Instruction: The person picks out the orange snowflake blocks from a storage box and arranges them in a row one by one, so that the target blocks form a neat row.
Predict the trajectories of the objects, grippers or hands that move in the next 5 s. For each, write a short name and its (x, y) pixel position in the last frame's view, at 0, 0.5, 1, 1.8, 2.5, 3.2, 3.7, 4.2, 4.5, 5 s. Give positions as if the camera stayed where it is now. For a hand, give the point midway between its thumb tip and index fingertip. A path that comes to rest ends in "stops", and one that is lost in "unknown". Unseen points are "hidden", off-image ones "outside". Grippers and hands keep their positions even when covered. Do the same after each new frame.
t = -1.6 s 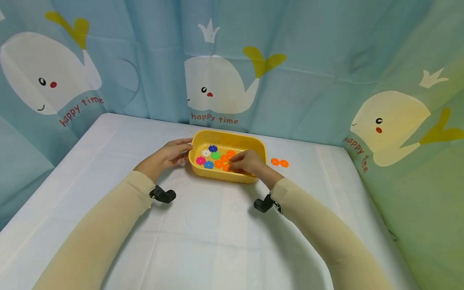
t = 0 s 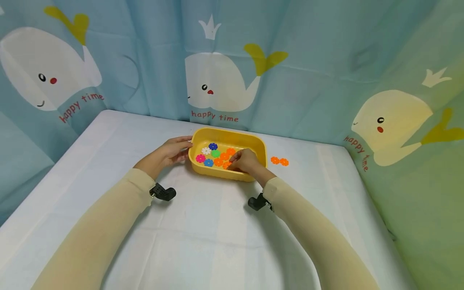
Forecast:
orange snowflake block: (226, 164) (226, 164) (227, 164) (227, 164) (227, 164) (229, 164) (229, 163) (234, 160) (239, 157) (248, 154)
right hand: (238, 166) (238, 163) (238, 163) (238, 161) (238, 162) (240, 161) (241, 160) (245, 158) (250, 156) (259, 153)

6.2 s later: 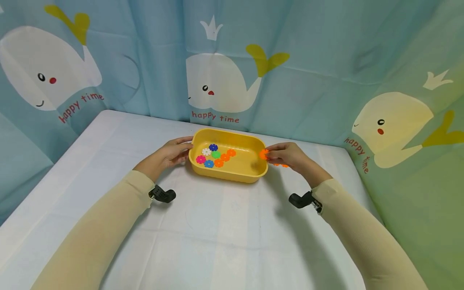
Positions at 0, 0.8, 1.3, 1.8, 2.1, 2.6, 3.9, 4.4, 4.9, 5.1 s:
orange snowflake block: (264, 155) (272, 157) (275, 159) (280, 158) (283, 159) (289, 160) (296, 164) stops
right hand: (275, 152) (283, 156) (285, 157) (291, 158) (294, 158) (300, 159) (305, 163) (307, 163) (310, 161) (307, 157)

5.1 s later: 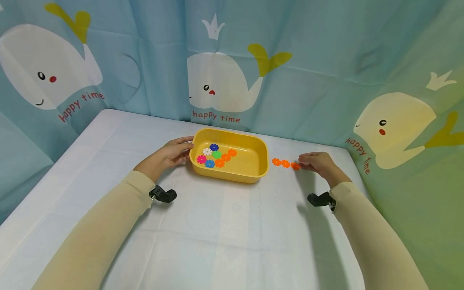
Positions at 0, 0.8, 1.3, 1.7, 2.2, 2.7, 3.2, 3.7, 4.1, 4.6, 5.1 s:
right hand: (309, 157) (273, 144) (255, 144) (247, 147) (245, 148) (244, 150) stops

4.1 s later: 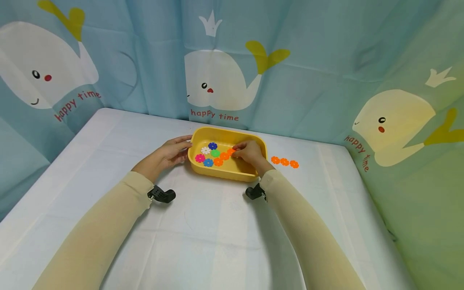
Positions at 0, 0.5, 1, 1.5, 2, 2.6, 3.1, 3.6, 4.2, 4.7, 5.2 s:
orange snowflake block: (231, 151) (232, 151) (233, 150) (232, 150) (233, 150) (233, 149) (233, 149) (233, 150) (235, 150) (242, 151) (252, 156)
right hand: (242, 153) (242, 153) (242, 151) (241, 150) (242, 149) (243, 148) (244, 148) (244, 147) (246, 149) (253, 151) (264, 154)

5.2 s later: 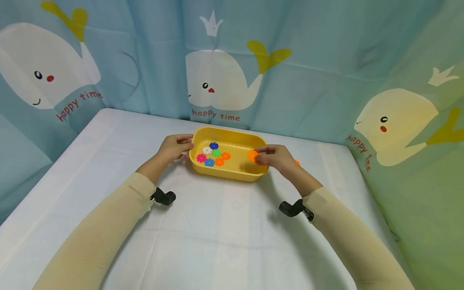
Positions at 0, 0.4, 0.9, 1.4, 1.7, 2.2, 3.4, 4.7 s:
orange snowflake block: (253, 155) (264, 158) (272, 161) (278, 163) (278, 166) (279, 167) stops
right hand: (265, 154) (276, 156) (283, 160) (289, 163) (291, 165) (290, 167) (289, 167) (274, 152)

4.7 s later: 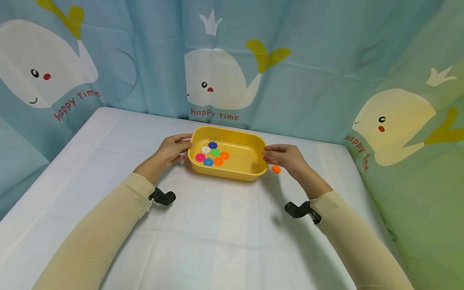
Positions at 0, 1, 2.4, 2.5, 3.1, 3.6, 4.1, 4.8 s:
right hand: (273, 151) (235, 153) stops

